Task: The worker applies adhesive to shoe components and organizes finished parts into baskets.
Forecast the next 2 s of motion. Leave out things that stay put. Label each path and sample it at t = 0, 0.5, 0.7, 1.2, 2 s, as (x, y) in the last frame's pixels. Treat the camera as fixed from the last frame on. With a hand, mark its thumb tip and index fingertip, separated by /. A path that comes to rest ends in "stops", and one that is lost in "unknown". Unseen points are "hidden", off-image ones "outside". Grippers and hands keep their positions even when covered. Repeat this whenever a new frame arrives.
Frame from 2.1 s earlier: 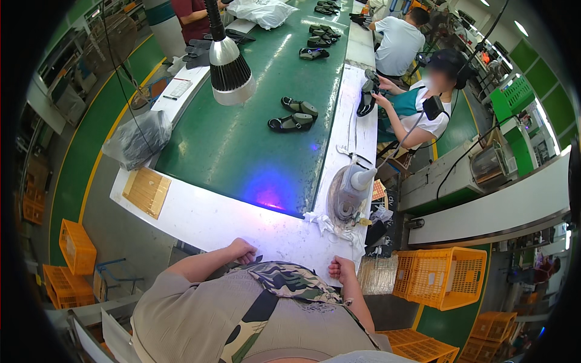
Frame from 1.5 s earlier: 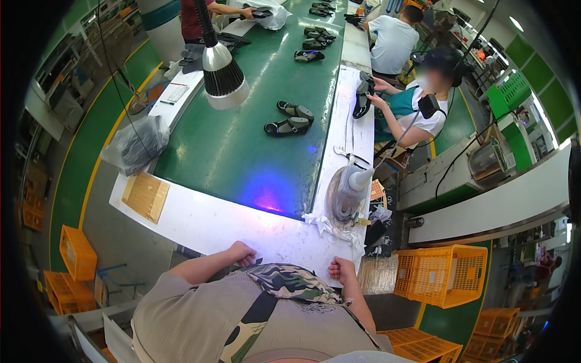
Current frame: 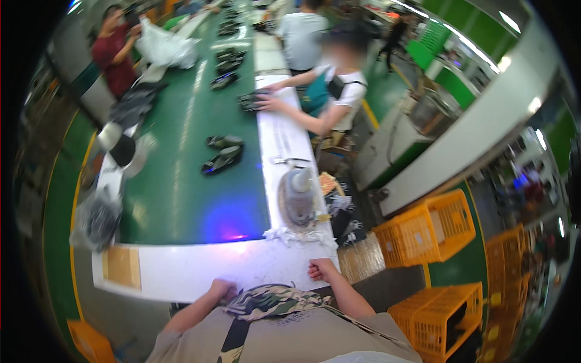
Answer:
right hand: (311, 260)/(311, 266) (309, 261)/(309, 267) (313, 259)/(312, 266) (311, 261)/(311, 268) (331, 223)/(332, 222)

